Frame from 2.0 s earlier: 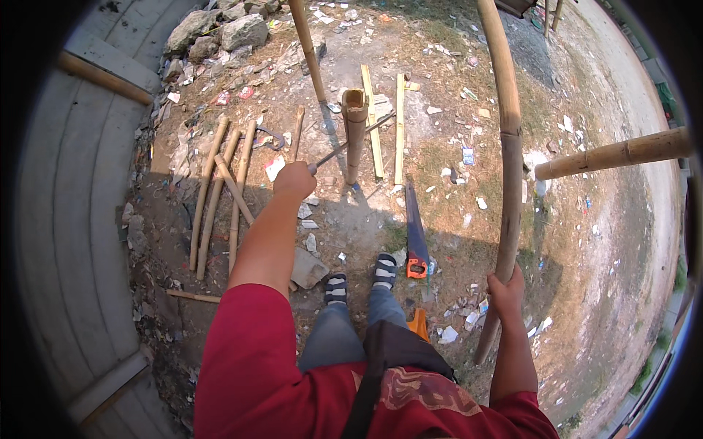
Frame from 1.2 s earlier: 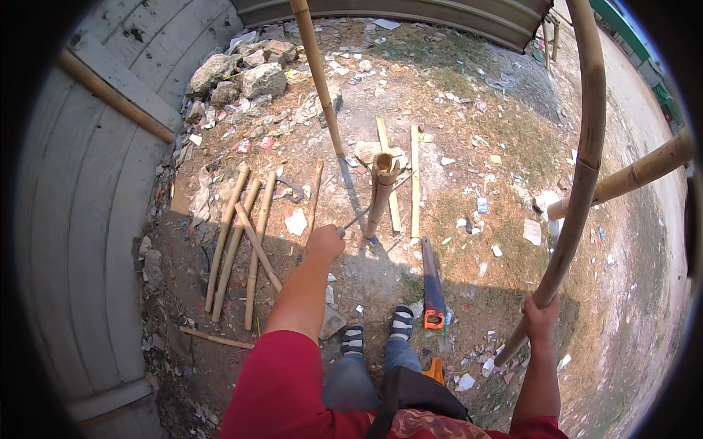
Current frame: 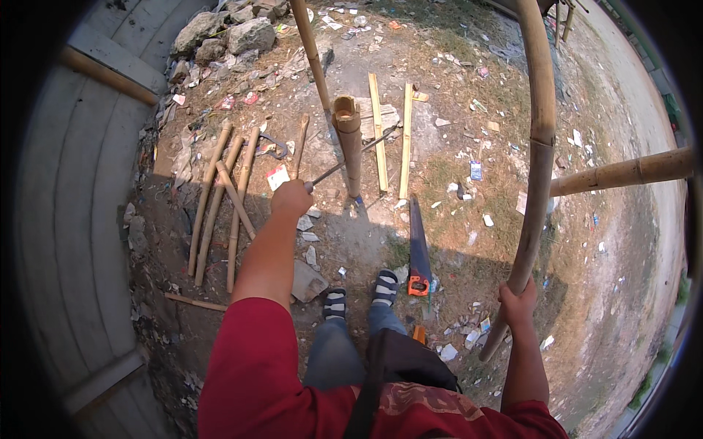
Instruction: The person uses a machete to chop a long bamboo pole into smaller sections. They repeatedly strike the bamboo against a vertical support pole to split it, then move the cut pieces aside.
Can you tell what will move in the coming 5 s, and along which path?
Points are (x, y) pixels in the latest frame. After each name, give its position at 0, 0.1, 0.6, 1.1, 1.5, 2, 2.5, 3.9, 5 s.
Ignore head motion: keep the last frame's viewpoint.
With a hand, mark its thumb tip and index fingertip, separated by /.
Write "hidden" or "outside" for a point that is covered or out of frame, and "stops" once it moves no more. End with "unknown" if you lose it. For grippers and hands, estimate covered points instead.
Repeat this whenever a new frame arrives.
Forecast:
machete: (338, 166) (341, 164) (345, 165) (336, 167) (320, 143) (312, 129) (314, 142) (326, 152) (328, 149)
long thin bamboo stick: (540, 170) (551, 178) (557, 147) (453, 207) (507, 158) (496, 143) (408, 169) (483, 164) (421, 192)
thick split bamboo pole: (350, 151) (356, 146) (362, 145) (349, 146) (334, 119) (327, 117) (331, 123) (344, 125) (346, 126)
left hand: (308, 190)/(302, 193) (314, 187)/(307, 190) (319, 187)/(312, 189) (311, 189)/(304, 192) (295, 168)/(288, 169) (288, 148)/(280, 148) (291, 158)/(284, 157) (300, 166)/(292, 169) (302, 159)/(294, 160)
right hand: (498, 286)/(506, 279) (488, 286)/(495, 279) (496, 269)/(503, 262) (470, 298)/(479, 286) (483, 263)/(491, 256) (484, 226)/(494, 212) (447, 247)/(453, 230) (476, 259)/(487, 246) (450, 265)/(458, 251)

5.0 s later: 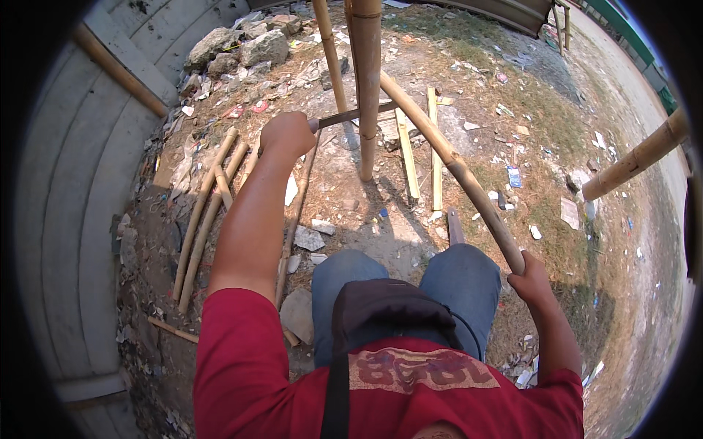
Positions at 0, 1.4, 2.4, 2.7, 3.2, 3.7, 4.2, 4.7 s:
machete: (345, 116) (336, 106) (333, 101) (336, 100) (337, 103) (330, 108) (329, 112) (338, 109)
long thin bamboo stick: (467, 181) (482, 155) (426, 164) (485, 102) (458, 121) (428, 154) (421, 177) (473, 117)
thick split bamboo pole: (368, 86) (357, 87) (353, 77) (356, 81) (357, 85) (349, 80) (353, 86) (358, 90)
left hand: (310, 127)/(300, 132) (310, 111)/(296, 115) (304, 120)/(289, 116) (306, 121)/(290, 116) (303, 125)/(292, 123) (304, 134)/(289, 131) (309, 129)/(296, 128) (313, 131)/(302, 132)
right hand: (515, 274)/(522, 256) (529, 259)/(534, 237) (498, 263)/(501, 241) (526, 237)/(529, 211) (531, 250)/(533, 228) (515, 260)/(517, 241) (499, 274)/(502, 256) (517, 253)/(521, 229)

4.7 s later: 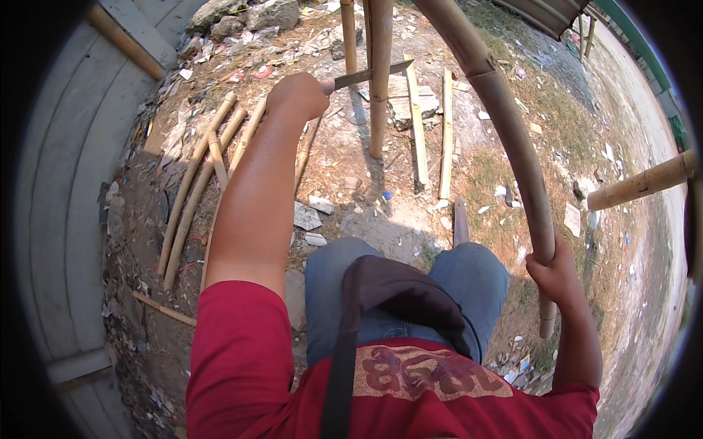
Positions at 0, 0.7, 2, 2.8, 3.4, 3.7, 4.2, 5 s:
machete: (355, 78) (348, 89) (358, 92) (356, 90) (364, 93) (367, 95) (360, 97) (352, 104)
long thin bamboo stick: (504, 110) (440, 164) (447, 170) (459, 156) (623, 155) (549, 148) (572, 116) (632, 142)
thick split bamboo pole: (380, 60) (375, 58) (387, 64) (379, 54) (388, 48) (394, 52) (389, 59) (377, 57)
left hand: (323, 100)/(310, 100) (326, 105)/(314, 110) (338, 113)/(329, 112) (333, 121)/(327, 120) (343, 119)/(326, 117) (335, 120)/(319, 117) (312, 115)/(307, 118) (313, 125)/(306, 129)
right hand: (533, 261)/(538, 237) (504, 282)/(509, 261) (507, 283)/(510, 265) (525, 277)/(530, 258) (561, 273)/(570, 248) (554, 260)/(564, 236) (570, 250)/(584, 224) (580, 236)/(591, 214)

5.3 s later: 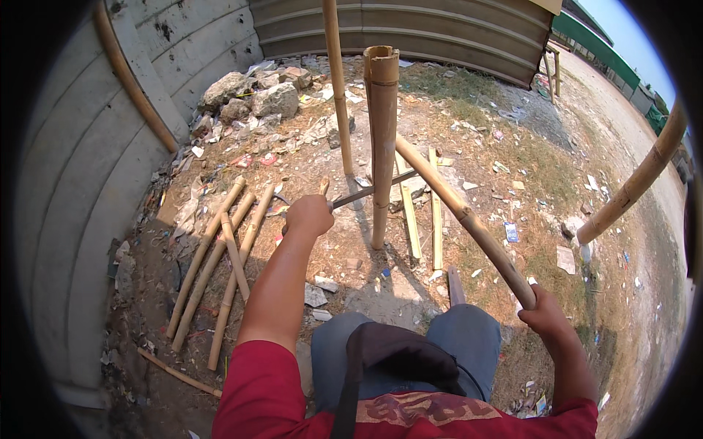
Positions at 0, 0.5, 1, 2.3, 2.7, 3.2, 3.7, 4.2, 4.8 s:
machete: (358, 194) (360, 195) (356, 183) (373, 173) (378, 170) (374, 171) stops
long thin bamboo stick: (475, 226) (464, 246) (462, 240) (472, 233) (513, 197) (566, 162) (543, 182) (489, 202) (470, 248)
thick split bamboo pole: (382, 151) (376, 154) (366, 157) (395, 148) (399, 148) (394, 152) stops
left hand: (327, 208)/(320, 213) (326, 213)/(320, 213) (320, 203)/(313, 200) (339, 178)/(331, 179) (342, 175)/(336, 175) stops
right hand: (527, 311)/(531, 295) (512, 319)/(516, 302) (499, 316)/(505, 301) (508, 299)/(509, 288) (512, 280)/(518, 274) (542, 233)/(547, 230) (538, 246)/(543, 237) (524, 259)/(525, 248) (504, 321)/(506, 310)

